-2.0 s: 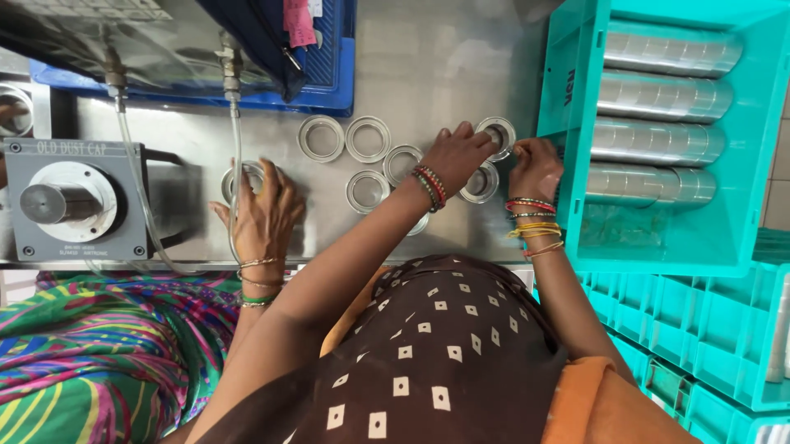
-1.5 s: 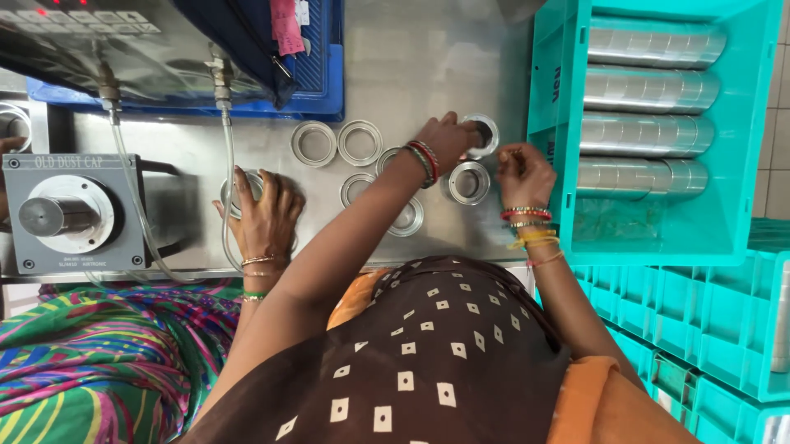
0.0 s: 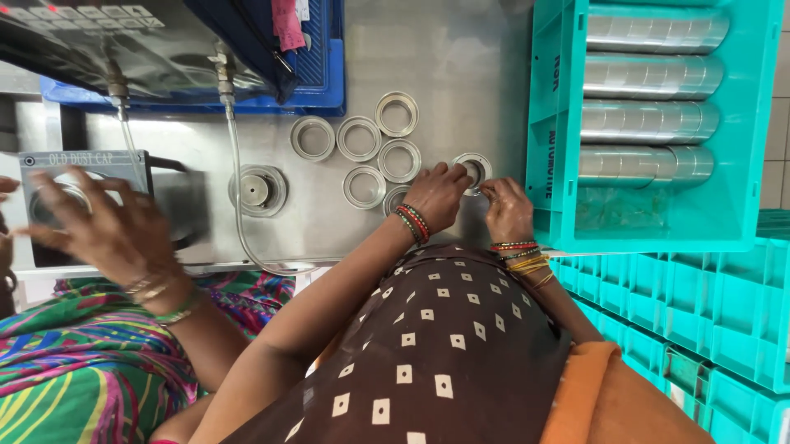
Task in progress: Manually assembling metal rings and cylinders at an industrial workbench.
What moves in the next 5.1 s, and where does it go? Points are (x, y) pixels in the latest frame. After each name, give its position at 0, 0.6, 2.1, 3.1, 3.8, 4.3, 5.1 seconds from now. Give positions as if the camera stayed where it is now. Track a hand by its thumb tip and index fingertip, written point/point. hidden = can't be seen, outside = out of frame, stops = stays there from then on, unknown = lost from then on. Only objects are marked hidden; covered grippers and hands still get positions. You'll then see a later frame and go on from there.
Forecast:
machined metal ring: (472, 171) (462, 176) (394, 192) stops
machined metal ring: hidden hidden hidden (494, 134) (471, 42) (450, 57) (470, 28)
machined metal ring: hidden hidden hidden hidden (466, 76) (493, 116) (494, 92)
left hand: (452, 197)/(469, 183) (470, 176)/(460, 157) (613, 214)/(615, 199) (465, 159)/(454, 157) (457, 81)/(456, 70) (432, 58)/(426, 52) (464, 45)/(477, 28)
right hand: (494, 192)/(486, 186) (519, 187)/(513, 187) (634, 203)/(634, 196) (477, 62)/(461, 42) (471, 87)/(479, 69) (496, 111)/(497, 111) (511, 74)/(517, 48)

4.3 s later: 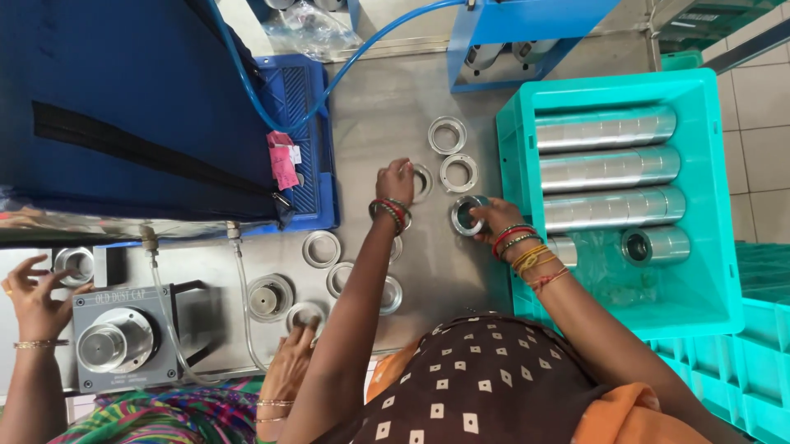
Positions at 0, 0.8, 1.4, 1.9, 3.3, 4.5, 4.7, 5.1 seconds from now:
machined metal ring: (447, 134) (447, 134) (439, 125) (455, 101) stops
machined metal ring: (417, 181) (427, 166) (436, 151) stops
machined metal ring: (468, 215) (463, 200) (489, 150) stops
machined metal ring: hidden hidden hidden (493, 235) (437, 165) stops
machined metal ring: hidden hidden hidden (523, 227) (495, 196) stops
machined metal ring: hidden hidden hidden hidden hidden (425, 201) (379, 178) (392, 171)
machined metal ring: hidden hidden hidden hidden hidden hidden (430, 200) (453, 204)
left hand: (411, 166)/(406, 159) (434, 158)/(444, 145) (422, 112)/(428, 106) (515, 265)/(493, 207) (542, 240)/(560, 223) (431, 230)/(434, 235) (403, 202)/(404, 209) (457, 208)/(472, 191)
right hand: (470, 210)/(472, 209) (475, 184)/(477, 163) (550, 259)/(559, 255) (504, 247)/(512, 195) (641, 258)/(680, 234) (621, 254)/(624, 221) (608, 252)/(644, 220) (632, 268)/(637, 235)

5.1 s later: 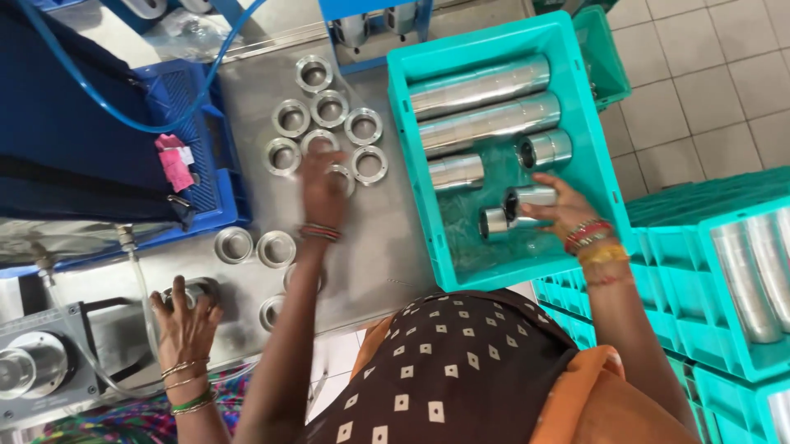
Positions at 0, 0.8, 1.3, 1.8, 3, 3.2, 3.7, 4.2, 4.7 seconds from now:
machined metal ring: (338, 181) (329, 189) (308, 175) (272, 184) stops
machined metal ring: (531, 202) (358, 231) (309, 168) stops
machined metal ring: hidden hidden hidden (464, 186) (311, 205) stops
machined metal ring: hidden hidden hidden hidden hidden hidden (422, 196) (365, 255) (339, 214)
left hand: (342, 185)/(351, 165) (329, 244)/(311, 206) (314, 208)/(295, 166) (445, 217)/(431, 176) (365, 217)/(375, 193) (450, 203)/(456, 199) (425, 230)/(414, 201) (353, 257)/(345, 239) (374, 194)/(380, 166)
right hand: (519, 213)/(528, 183) (361, 226)/(352, 206) (396, 161)/(394, 147) (460, 192)/(469, 178) (439, 191)/(439, 173) (488, 231)/(498, 203) (481, 218)/(480, 191) (373, 214)/(367, 206) (499, 144)/(500, 134)

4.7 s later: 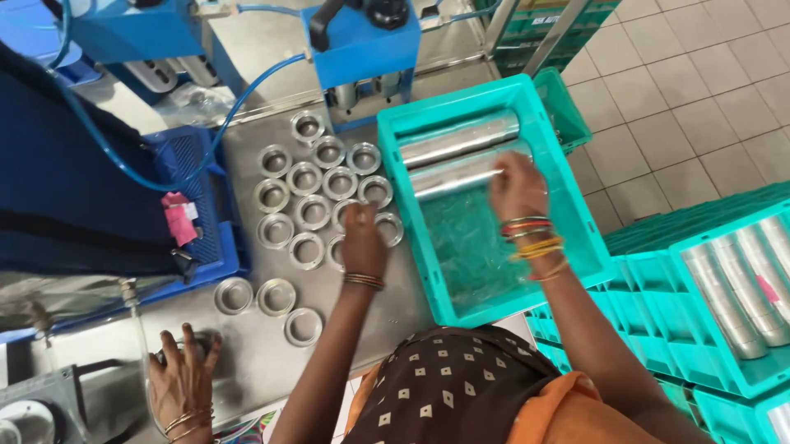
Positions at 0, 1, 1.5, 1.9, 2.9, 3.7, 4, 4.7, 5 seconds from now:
machined metal ring: hidden (412, 241) (366, 262) (353, 283) (346, 286) (341, 288) (342, 288) (327, 294) (296, 294)
machined metal ring: hidden (387, 250) (387, 250) (387, 250) (387, 250) (387, 250) (387, 250) (384, 253) (360, 288)
left hand: (377, 229)/(382, 203) (426, 264)/(424, 268) (383, 298)/(382, 303) (358, 311)/(360, 313) (325, 331)/(324, 323) (323, 320)/(324, 297) (342, 319)/(345, 297) (333, 294)/(326, 287) (282, 293)/(275, 282)
right hand: (489, 178)/(489, 170) (517, 235)/(510, 231) (411, 315)/(405, 313) (394, 309)/(398, 312) (359, 294)/(352, 294) (344, 276)/(339, 275) (367, 269)/(367, 268) (369, 267)/(369, 267) (354, 272)/(355, 270)

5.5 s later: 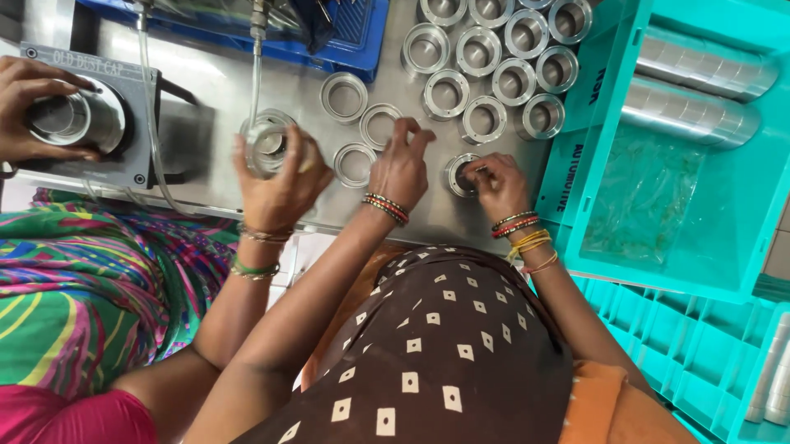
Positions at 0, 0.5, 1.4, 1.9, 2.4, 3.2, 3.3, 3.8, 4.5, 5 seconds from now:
machined metal ring: (446, 92) (446, 92) (446, 92) (446, 92) (446, 92) (446, 92) (446, 92) (440, 96) (447, 93) (426, 117)
machined metal ring: (484, 118) (484, 118) (484, 118) (481, 119) (482, 117) (450, 163) (439, 163) (418, 148) stops
machined metal ring: (467, 175) (467, 176) (434, 179) (408, 171) (380, 162) stops
left hand: (408, 158)/(423, 133) (434, 184)/(451, 170) (437, 178)/(430, 160) (416, 160)/(430, 136) (463, 152)/(476, 134) (455, 161)/(445, 143) (439, 158)/(439, 141) (418, 136)/(420, 118) (448, 118)/(448, 98) (425, 83)/(419, 77)
right hand: (475, 171)/(470, 169) (491, 180)/(489, 178) (486, 131)/(486, 131) (489, 101)/(486, 97) (516, 117)/(512, 115) (456, 107)/(455, 103) (456, 108)/(454, 107) (438, 81)/(434, 79) (477, 73)/(475, 69) (472, 51)/(468, 47)

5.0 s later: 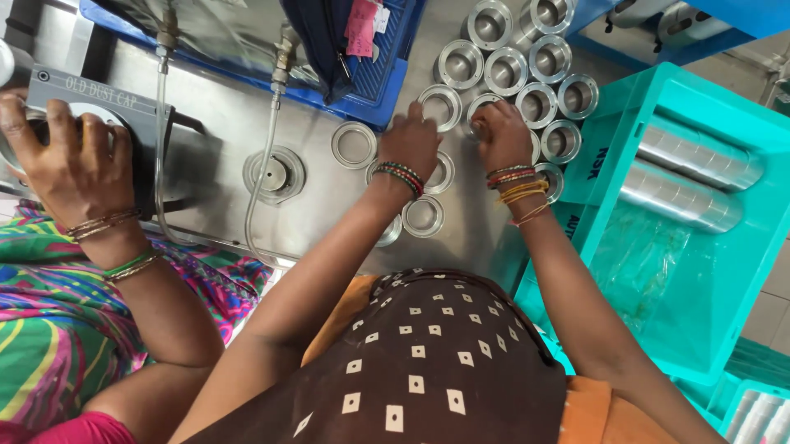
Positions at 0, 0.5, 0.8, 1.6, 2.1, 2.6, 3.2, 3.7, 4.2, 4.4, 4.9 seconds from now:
machined metal ring: (387, 178) (387, 178) (387, 178) (387, 178) (387, 178) (364, 189) hidden hidden hidden hidden hidden
machined metal ring: (486, 115) (486, 116) (486, 116) (479, 140) (476, 191) (431, 215) (401, 217) (378, 219) stops
machined metal ring: hidden hidden hidden (520, 149) (516, 154) (485, 190) (482, 194) (479, 197) (468, 196) (468, 195) (454, 206)
left hand: (435, 142)/(430, 135) (445, 116)/(439, 107) (445, 109)/(423, 86) (485, 156)/(478, 150) (472, 189)/(472, 171) (430, 244)/(417, 216) (422, 217)/(424, 209) (461, 218)/(475, 203) (459, 221)/(465, 212) (461, 223)/(465, 212) (465, 217)/(457, 195)
right hand: (483, 120)/(480, 116) (503, 96)/(502, 96) (505, 98)/(506, 98) (534, 149)/(536, 149) (513, 152)/(515, 148) (509, 171)/(509, 171) (503, 197)/(504, 196) (500, 193)/(498, 192) (481, 214)/(479, 211) (483, 216)/(478, 214) (474, 131)/(475, 128)

